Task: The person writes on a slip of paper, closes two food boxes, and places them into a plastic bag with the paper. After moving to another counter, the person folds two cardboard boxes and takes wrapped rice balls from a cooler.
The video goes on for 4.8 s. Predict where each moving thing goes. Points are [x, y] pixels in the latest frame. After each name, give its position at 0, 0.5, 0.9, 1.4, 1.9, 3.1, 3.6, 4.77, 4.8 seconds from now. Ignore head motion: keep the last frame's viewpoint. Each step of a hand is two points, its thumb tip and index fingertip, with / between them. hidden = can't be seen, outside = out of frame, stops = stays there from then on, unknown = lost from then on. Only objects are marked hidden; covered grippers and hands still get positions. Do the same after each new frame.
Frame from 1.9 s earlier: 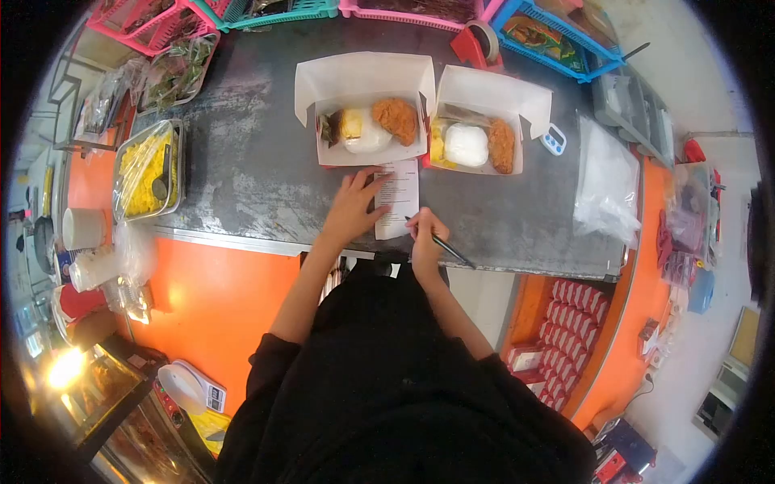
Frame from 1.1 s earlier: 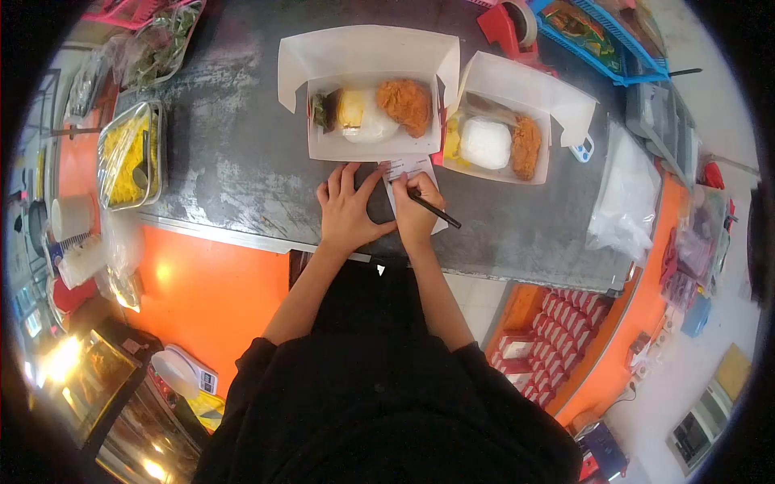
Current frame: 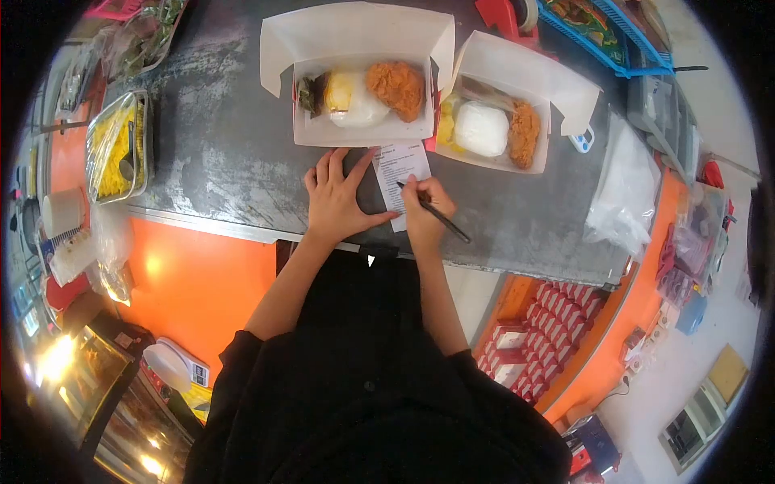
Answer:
black pen: [438, 215] [444, 217] [437, 214] [440, 227] [439, 230] [451, 240] [549, 201] hidden hidden
cardboard chicken meal box: [496, 120] [496, 120] [496, 120] [496, 120] [496, 120] [496, 120] [496, 120] [541, 176] [541, 177]
left hand: [392, 212]/[373, 150] [392, 211]/[374, 149] [391, 210]/[371, 147] [391, 212]/[373, 148] [391, 212]/[372, 147] [394, 215]/[377, 149] [393, 215]/[370, 149] [501, 174]/[499, 134] [502, 175]/[499, 134]
right hand: [410, 176]/[416, 189] [415, 178]/[421, 192] [397, 183]/[407, 196] [406, 193]/[414, 205] [408, 196]/[415, 209] [424, 204]/[428, 218] [539, 203]/[546, 203] [597, 175]/[589, 156] [597, 176]/[588, 157]

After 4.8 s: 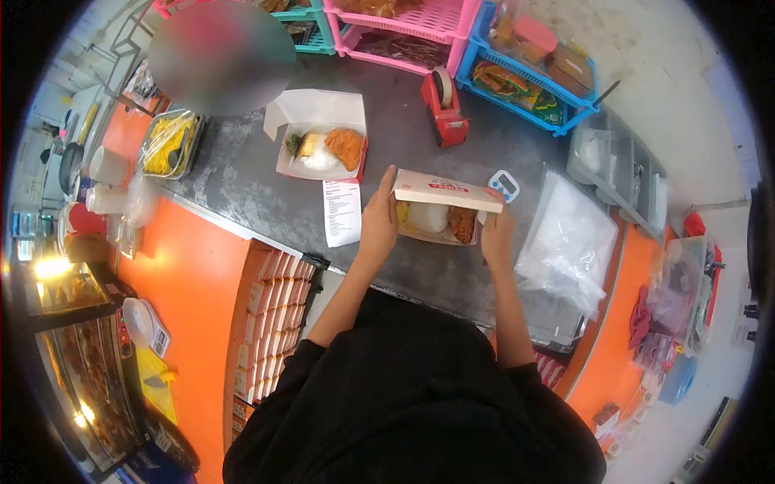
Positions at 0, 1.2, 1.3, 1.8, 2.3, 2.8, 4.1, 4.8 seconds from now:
left hand: [393, 198]/[389, 168] [441, 234]/[444, 229] [440, 234]/[444, 228] [446, 232]/[446, 224] [439, 238]/[447, 220] [277, 125]/[277, 111] [311, 176]/[323, 159] [327, 168]/[327, 162]
right hand: [488, 203]/[483, 191] [454, 115]/[451, 118] [464, 116]/[459, 119] [470, 162]/[472, 162] [455, 235]/[492, 222] [360, 109]/[377, 85] [365, 156]/[368, 148] [464, 133]/[460, 133]

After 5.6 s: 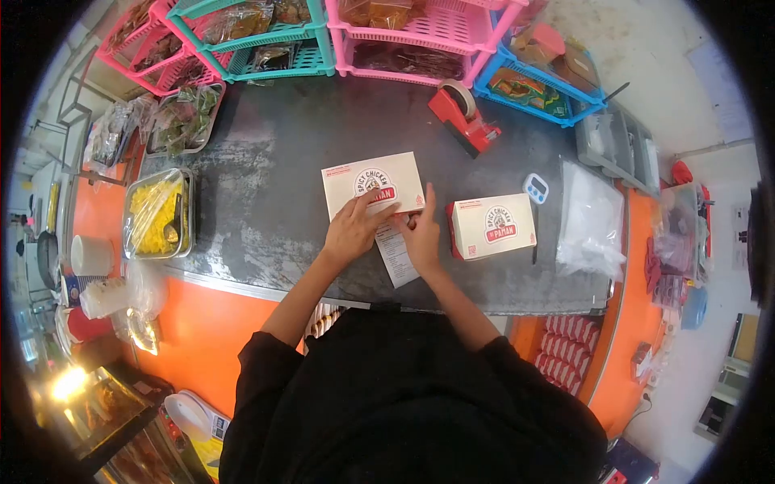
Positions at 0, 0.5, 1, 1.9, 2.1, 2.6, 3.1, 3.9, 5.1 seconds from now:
white paper receipt: [396, 257] [401, 244] [295, 225] [348, 186] [345, 185] [344, 190] [347, 193] [494, 185] [494, 185]
cardboard chicken meal box: [492, 226] [487, 223] [371, 185] [383, 184] [383, 184] [383, 184] [380, 187] [509, 180] [509, 180]
cardboard chicken meal box: [373, 188] [471, 194] stops
clear plastic carrier bag: [591, 224] [591, 224] [591, 224] [591, 224] [591, 224] [591, 224] [591, 224] [591, 224] [617, 293]
left hand: [377, 220]/[392, 202] [398, 246]/[359, 226] [294, 235]/[272, 209] [353, 212]/[348, 176] [348, 213]/[346, 177] [348, 212]/[343, 177] [297, 186]/[318, 176] [483, 219]/[458, 200] [617, 279]/[626, 272]
right hand: [397, 221]/[433, 185] [497, 247]/[468, 202] [376, 213]/[339, 162] [490, 148]/[488, 151] [441, 130]/[442, 128] [336, 158]/[354, 159] [422, 169]/[418, 165] [598, 227]/[595, 222] [638, 304]/[637, 298]

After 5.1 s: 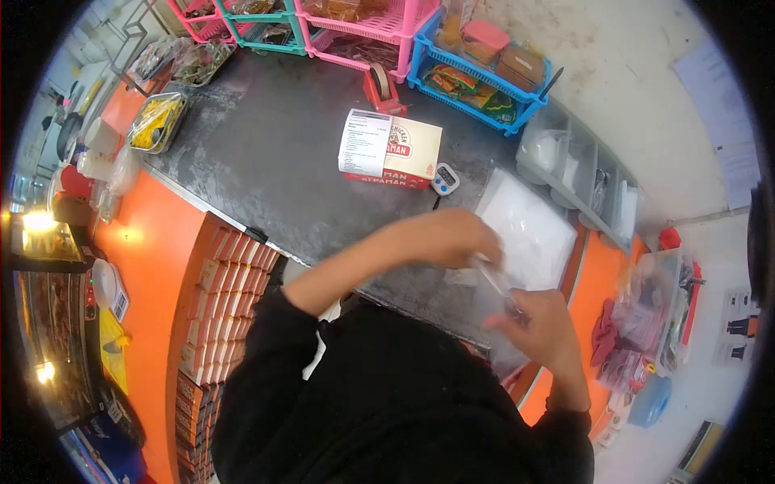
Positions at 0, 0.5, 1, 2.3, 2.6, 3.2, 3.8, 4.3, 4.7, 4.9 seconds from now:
clear plastic carrier bag: [499, 309] [404, 278] [363, 260] [361, 245] [333, 246] [365, 241] [386, 246] [401, 240] stops
small clear plastic packet: hidden hidden hidden hidden hidden hidden [571, 161] [577, 160] [584, 159] [599, 168]
left hand: [473, 265]/[495, 263] [359, 246]/[414, 238] [376, 276]/[379, 267] [333, 247]/[322, 229] [275, 259]/[262, 249] [352, 264]/[365, 216] [404, 255]/[411, 228] [418, 248]/[427, 229] [386, 265]/[395, 253] [348, 269]/[350, 254]
right hand: [497, 307]/[506, 305] [489, 252]/[462, 273] [410, 269]/[416, 261] [374, 218]/[396, 196] [346, 255]/[360, 230] [399, 257]/[399, 240] [562, 165]/[561, 167] [575, 162]/[576, 163] [595, 163]/[595, 165] [604, 171]/[603, 170]

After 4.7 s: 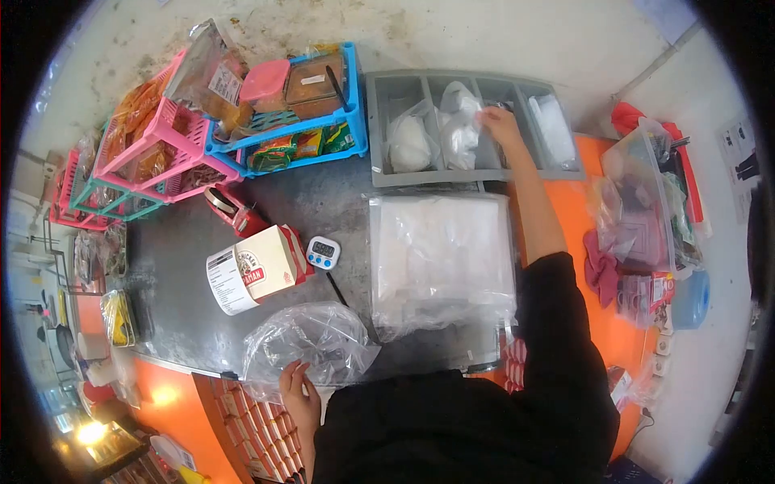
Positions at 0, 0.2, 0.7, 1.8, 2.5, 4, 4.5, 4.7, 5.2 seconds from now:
white paper receipt: [229, 282] [229, 282] [229, 282] [263, 395] [238, 363] [252, 360] [245, 357] [239, 377] [245, 379]
cardboard chicken meal box: [260, 265] [260, 265] [260, 265] [286, 387] [259, 366] [275, 358] [269, 361] [259, 378] [273, 348]
clear plastic carrier bag: [309, 345] [309, 347] [290, 357] [227, 377] [227, 377] [247, 393] [240, 381] [231, 400] [239, 361]
small clear plastic packet: [461, 115] [484, 114] [280, 355] hidden hidden hidden hidden hidden hidden
left hand: [306, 376]/[306, 363] [281, 393]/[275, 383] [262, 396]/[251, 376] [250, 405]/[259, 388] [239, 372]/[231, 358] [191, 405]/[163, 369] [236, 367]/[226, 352] [240, 358]/[225, 348] [244, 370]/[228, 354]
right hand: [476, 112]/[479, 112] [491, 114]/[491, 112] [301, 370]/[284, 363] [287, 379]/[307, 368] [248, 387]/[231, 363] [266, 384]/[243, 377] [276, 387]/[274, 365] [293, 446]/[308, 413] [279, 362]/[278, 339]

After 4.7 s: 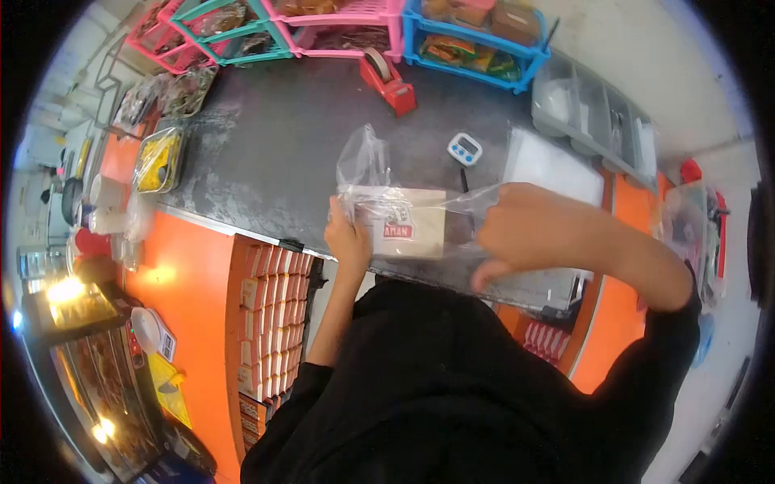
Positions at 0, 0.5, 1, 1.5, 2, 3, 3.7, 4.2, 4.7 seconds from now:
white paper receipt: [367, 218] [357, 232] [348, 244] hidden hidden hidden [382, 195] [368, 207] [382, 198]
cardboard chicken meal box: [403, 223] [397, 212] [384, 237] [404, 246] [431, 248] [319, 187] [413, 212] [401, 226] [413, 218]
clear plastic carrier bag: [406, 215] [375, 200] [373, 249] [391, 266] [390, 245] [330, 170] [444, 207] [415, 222] [431, 228]
left hand: [354, 209]/[340, 192] [357, 222]/[346, 197] [401, 250]/[395, 231] [423, 269]/[436, 217] [419, 254]/[426, 237] [313, 173]/[305, 157] [405, 219]/[410, 210] [386, 236]/[383, 223] [402, 223]/[401, 208]
right hand: [485, 285]/[509, 248] [391, 232]/[402, 205] [390, 270]/[384, 244] [396, 289]/[381, 264] [368, 242]/[366, 221] [344, 227]/[347, 165] [580, 85]/[578, 83] [562, 89]/[563, 91] [583, 85]/[583, 87]

